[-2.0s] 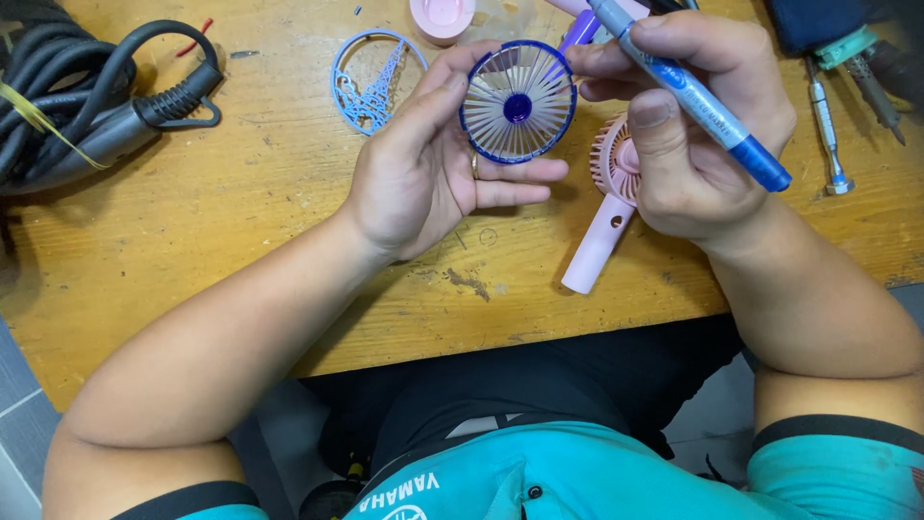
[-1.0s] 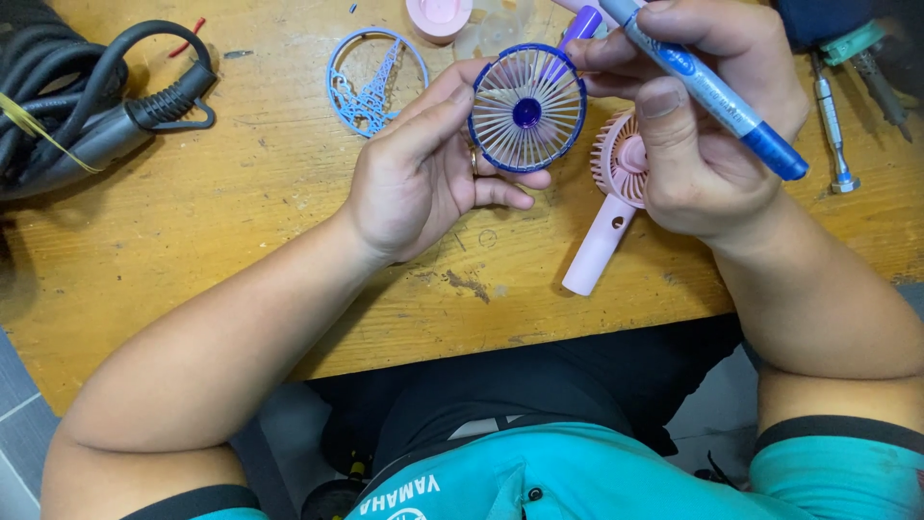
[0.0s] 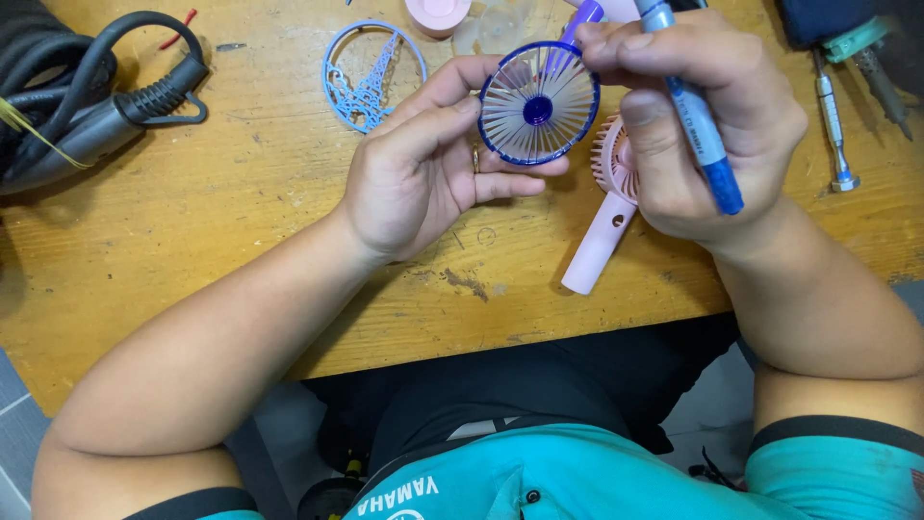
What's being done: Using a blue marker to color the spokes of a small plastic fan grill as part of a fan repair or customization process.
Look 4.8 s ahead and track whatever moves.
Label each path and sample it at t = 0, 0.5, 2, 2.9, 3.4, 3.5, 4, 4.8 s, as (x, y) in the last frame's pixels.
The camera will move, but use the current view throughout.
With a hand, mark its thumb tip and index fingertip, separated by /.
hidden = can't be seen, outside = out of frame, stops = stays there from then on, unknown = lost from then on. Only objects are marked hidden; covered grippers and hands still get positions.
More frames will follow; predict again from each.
round fan grill with dark blue rim: (539, 105) (543, 97) (521, 118) stops
blue marker: (693, 110) (702, 87) (697, 137) (618, 168) (632, 161) (641, 159) (682, 140) (652, 148)
left hand: (474, 104)/(513, 72) (481, 116)/(516, 71) (522, 137)/(516, 93) (520, 134)/(518, 89) (520, 133)/(516, 85) (520, 134)/(516, 83) (522, 134)/(516, 89) (526, 138)/(521, 84)
right hand: (642, 93)/(631, 53) (611, 71)/(640, 15) (621, 132)/(635, 79) (568, 159)/(561, 128) (577, 153)/(575, 120) (580, 150)/(579, 113) (614, 129)/(622, 85) (581, 144)/(586, 98)

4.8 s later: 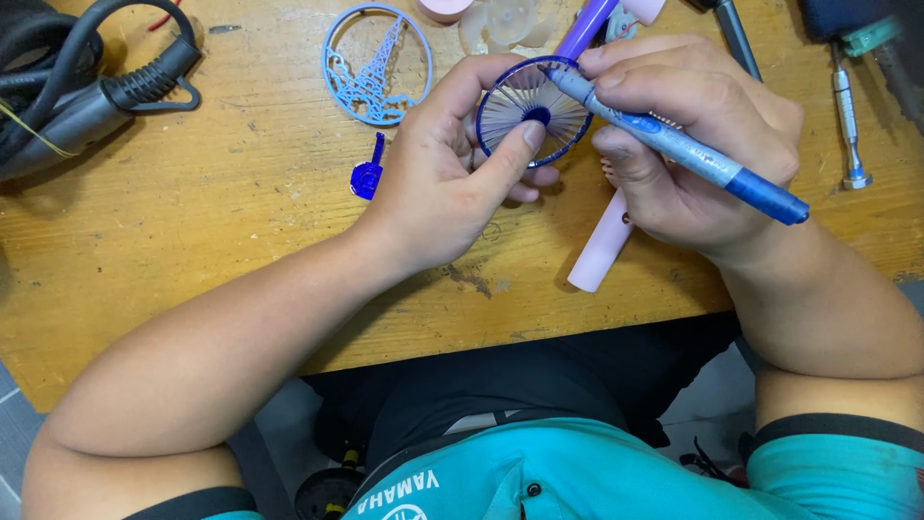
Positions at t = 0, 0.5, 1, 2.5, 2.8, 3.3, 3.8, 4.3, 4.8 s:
blue marker: (674, 144) (670, 143) (670, 143) (676, 151) (671, 151) (673, 152) (674, 157) (674, 161) (698, 136)
right hand: (599, 139)/(606, 90) (597, 138)/(602, 85) (600, 135)/(601, 87) (602, 145)/(605, 101) (598, 148)/(599, 103) (599, 144)/(600, 103) (596, 149)/(601, 113) (590, 153)/(595, 117) (618, 131)/(622, 79)

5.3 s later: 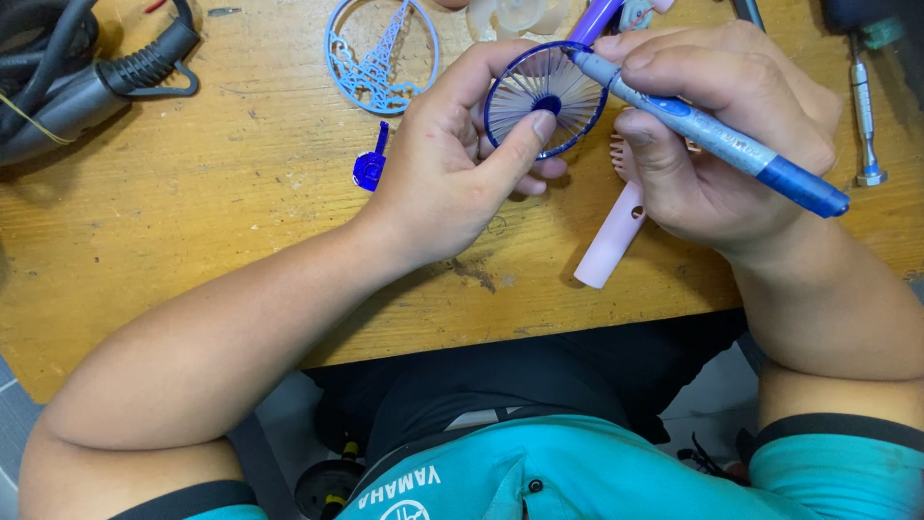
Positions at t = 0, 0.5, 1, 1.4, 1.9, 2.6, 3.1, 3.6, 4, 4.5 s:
round fan grill with dark blue rim: (546, 103) (545, 103) (545, 102) (544, 101) (544, 101) (539, 97) (550, 95) (588, 71) (541, 61) (545, 66)
blue marker: (707, 131) (704, 133) (700, 140) (696, 143) (693, 153) (790, 79) (743, 61) (746, 91) (678, 100) (692, 92)
left hand: (547, 123)/(544, 57) (546, 123)/(542, 58) (545, 123)/(545, 57) (546, 122)/(542, 60) (545, 122)/(542, 56) (544, 112)/(538, 60) (532, 124)/(553, 53) (464, 58)/(546, 42) (508, 89)/(515, 0) (516, 97)/(521, 5)
right hand: (627, 121)/(632, 75) (619, 128)/(623, 74) (615, 124)/(621, 87) (617, 137)/(618, 99) (605, 143)/(612, 105) (704, 87)/(695, 39) (628, 72)/outside (669, 68)/(724, 62) (638, 89)/(643, 69) (636, 91)/(655, 49)

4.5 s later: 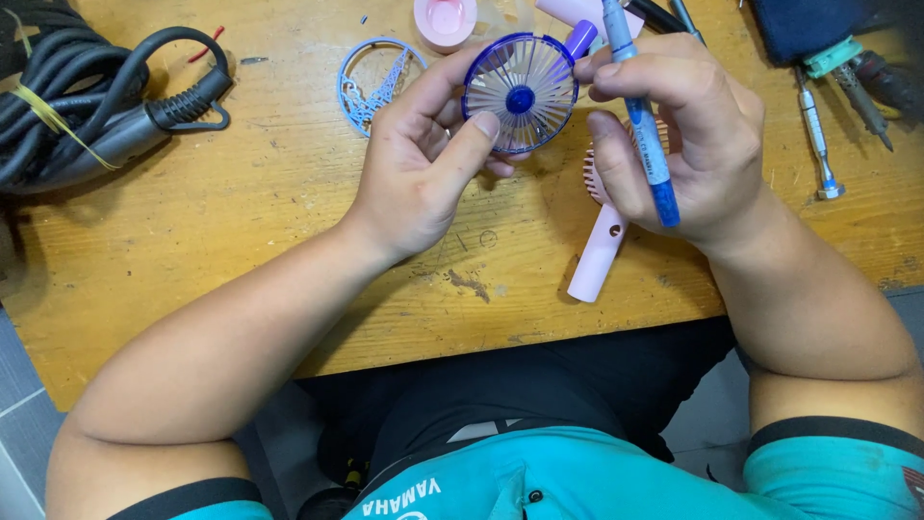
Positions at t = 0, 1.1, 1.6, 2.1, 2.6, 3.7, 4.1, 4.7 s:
round fan grill with dark blue rim: (520, 95) (547, 83) (546, 75) (549, 79) (549, 97) (516, 127) (523, 131) (527, 131)
blue marker: (642, 113) (690, 92) (695, 85) (688, 87) (669, 125) (699, 111) (693, 136) (690, 143)
left hand: (496, 121)/(498, 47) (478, 117)/(475, 64) (470, 113)/(474, 48) (478, 127)/(486, 63) (461, 99)/(504, 59) (520, 135)/(528, 112) (524, 142)/(524, 108) (524, 147)/(528, 105)
right hand: (598, 114)/(608, 79) (595, 103)/(657, 36) (593, 103)/(659, 20) (591, 98)/(650, 22) (605, 121)/(650, 96) (656, 107)/(671, 58) (645, 142)/(626, 76) (626, 145)/(627, 94)

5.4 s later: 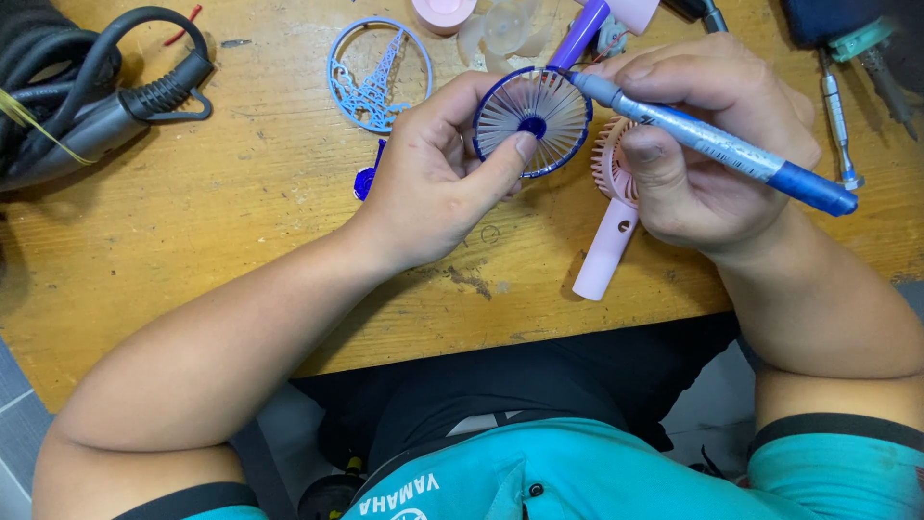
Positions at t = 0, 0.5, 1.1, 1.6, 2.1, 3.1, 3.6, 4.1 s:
blue marker: (707, 139) (718, 135) (741, 134) (715, 141) (674, 148) (674, 149) stops
right hand: (637, 134)/(638, 78) (644, 125)/(651, 69) (661, 113)/(661, 74) (639, 131)/(644, 80) (597, 147)/(607, 97) (600, 146)/(606, 95) (599, 148)/(603, 97) (596, 148)/(599, 102)

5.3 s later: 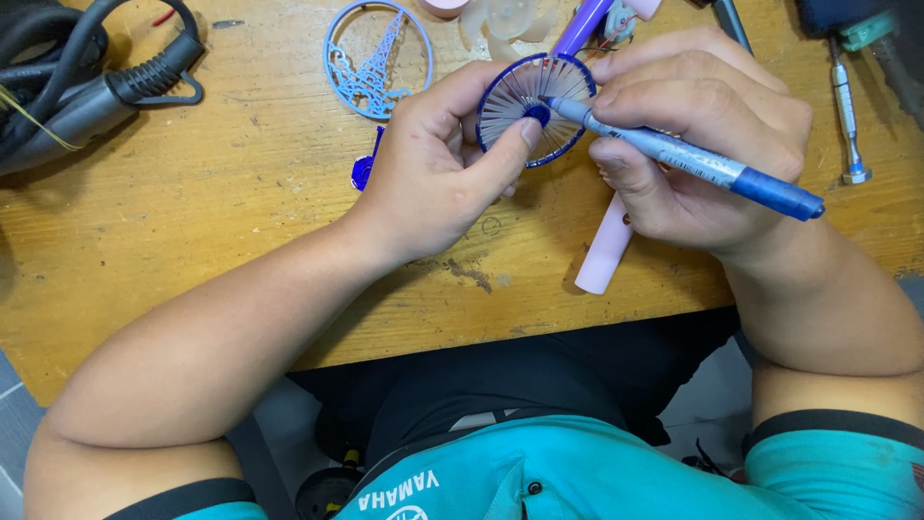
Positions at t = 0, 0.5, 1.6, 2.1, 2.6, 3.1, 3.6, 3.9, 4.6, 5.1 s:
blue marker: (681, 156) (701, 144) (685, 136) (689, 136) (688, 139) (687, 141) (688, 144) (689, 148) (688, 157) (691, 139)
right hand: (595, 149)/(600, 112) (624, 140)/(620, 104) (608, 132)/(613, 79) (607, 132)/(615, 79) (617, 129)/(621, 88) (617, 131)/(615, 91) (609, 137)/(610, 97) (609, 138)/(608, 102) (597, 147)/(600, 110) (618, 134)/(620, 87)

